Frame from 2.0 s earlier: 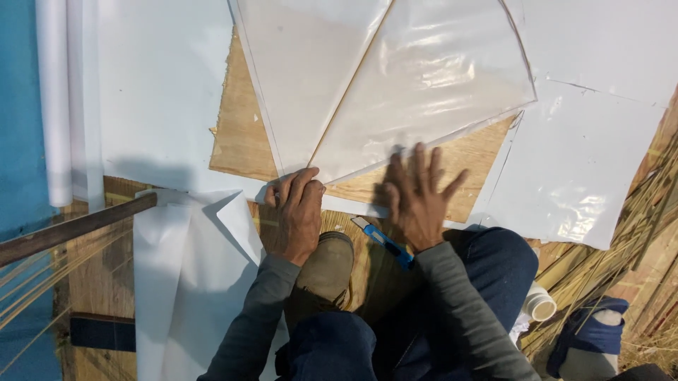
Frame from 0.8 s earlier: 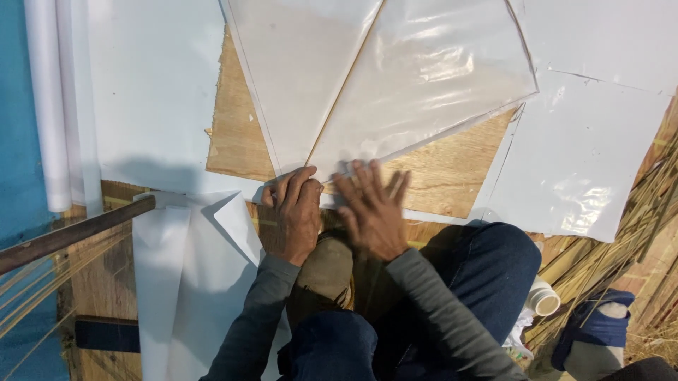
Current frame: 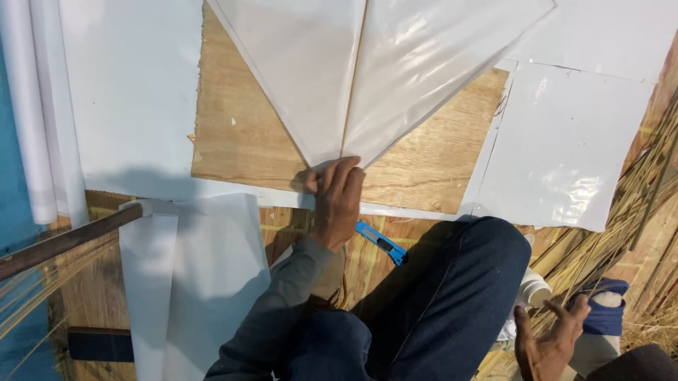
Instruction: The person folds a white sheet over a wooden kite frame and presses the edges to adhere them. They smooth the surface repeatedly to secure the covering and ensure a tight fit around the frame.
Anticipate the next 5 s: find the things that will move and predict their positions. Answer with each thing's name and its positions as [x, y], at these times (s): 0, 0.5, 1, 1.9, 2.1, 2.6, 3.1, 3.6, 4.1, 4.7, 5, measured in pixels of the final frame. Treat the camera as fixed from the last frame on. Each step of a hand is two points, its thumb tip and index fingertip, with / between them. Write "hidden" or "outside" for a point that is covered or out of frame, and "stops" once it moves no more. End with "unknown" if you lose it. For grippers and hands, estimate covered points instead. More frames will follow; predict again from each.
white translucent kite with wooden frame: [360, 37] [365, 42] [361, 45] [364, 48] [363, 48] [363, 49] [363, 47] [363, 48] [363, 47] [382, 13] outside
left hand: [361, 175]/[362, 177] [346, 177]/[357, 156] [345, 175]/[354, 153] [349, 172]/[360, 155] [350, 173]/[359, 153] [351, 172]/[359, 153] [348, 171]/[360, 153] [349, 174]/[358, 154] [352, 173]/[358, 153] [298, 170]/[299, 154] [308, 156]/[310, 145]
right hand: [520, 309]/[547, 301] [521, 305]/[526, 302] [494, 238]/[511, 222] [353, 214]/[340, 186] [362, 202]/[353, 170] [365, 197]/[355, 167] [340, 218]/[338, 186] [414, 146]/[425, 110] [341, 224]/[339, 190] [515, 148]/[558, 132] [542, 126]/[591, 110]

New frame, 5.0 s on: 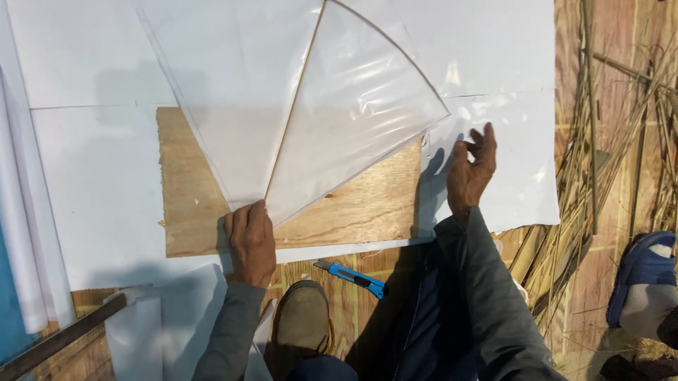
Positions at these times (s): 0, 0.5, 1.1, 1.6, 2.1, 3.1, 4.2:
white translucent kite with wooden frame: [303, 72] [253, 100] [250, 107] stops
left hand: [264, 212]/[264, 202] [191, 240]/[192, 229] [340, 197]/[335, 192] [338, 192]/[332, 196] [338, 191]/[332, 194] [333, 192]/[330, 185] [303, 202]/[302, 196]
right hand: [459, 143]/[491, 122] [410, 177]/[430, 143] [346, 195]/[385, 144] [383, 172]/[419, 138] [396, 163]/[427, 137] [354, 128]/[367, 95] [330, 140]/[339, 101]

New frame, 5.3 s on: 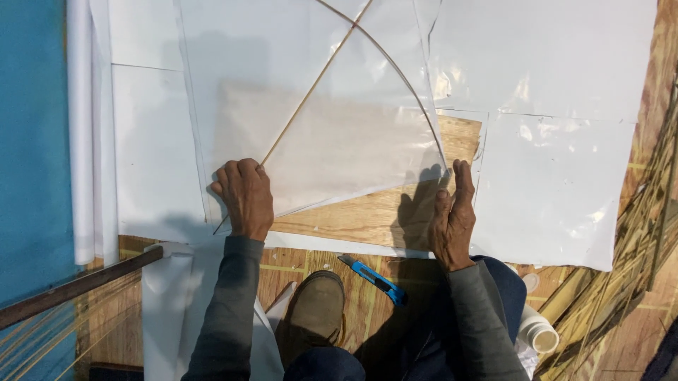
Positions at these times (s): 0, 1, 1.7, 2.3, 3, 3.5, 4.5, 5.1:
white translucent kite with wooden frame: [307, 95] [340, 67] [338, 70] [339, 70] [337, 71] [339, 71] [328, 78] [326, 83]
left hand: [256, 169]/[256, 172] [335, 211]/[317, 180] [327, 199]/[317, 181] [322, 200]/[317, 181] [322, 205]/[312, 184] [319, 205]/[310, 184] [274, 227]/[272, 217] [269, 224]/[272, 218]
right hand: [444, 193]/[465, 163] [365, 237]/[353, 206] [352, 225]/[342, 197] [382, 197]/[389, 157] [328, 198]/[359, 154] [460, 127]/[530, 96] [294, 216]/[313, 179] [317, 200]/[353, 155]

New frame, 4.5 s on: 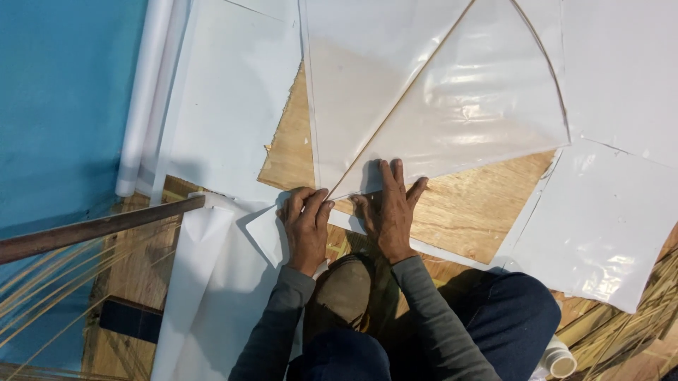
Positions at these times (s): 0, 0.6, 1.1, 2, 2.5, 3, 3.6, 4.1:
white translucent kite with wooden frame: [429, 61] [426, 66] [438, 56] [443, 54] [433, 65] [425, 66] stops
left hand: [331, 202]/[328, 192] [325, 198]/[328, 192] [327, 201]/[314, 185] [320, 202]/[315, 187] [299, 192]/[278, 175] [321, 189]/[274, 161] [301, 188]/[273, 169] [283, 195]/[259, 177]
right hand: [351, 195]/[382, 162] [376, 184]/[433, 147] [323, 170]/[330, 135] [579, 155]/[625, 134] [572, 148]/[592, 134] [519, 133]/[550, 97] [612, 128]/[625, 109] [408, 181]/[450, 149]

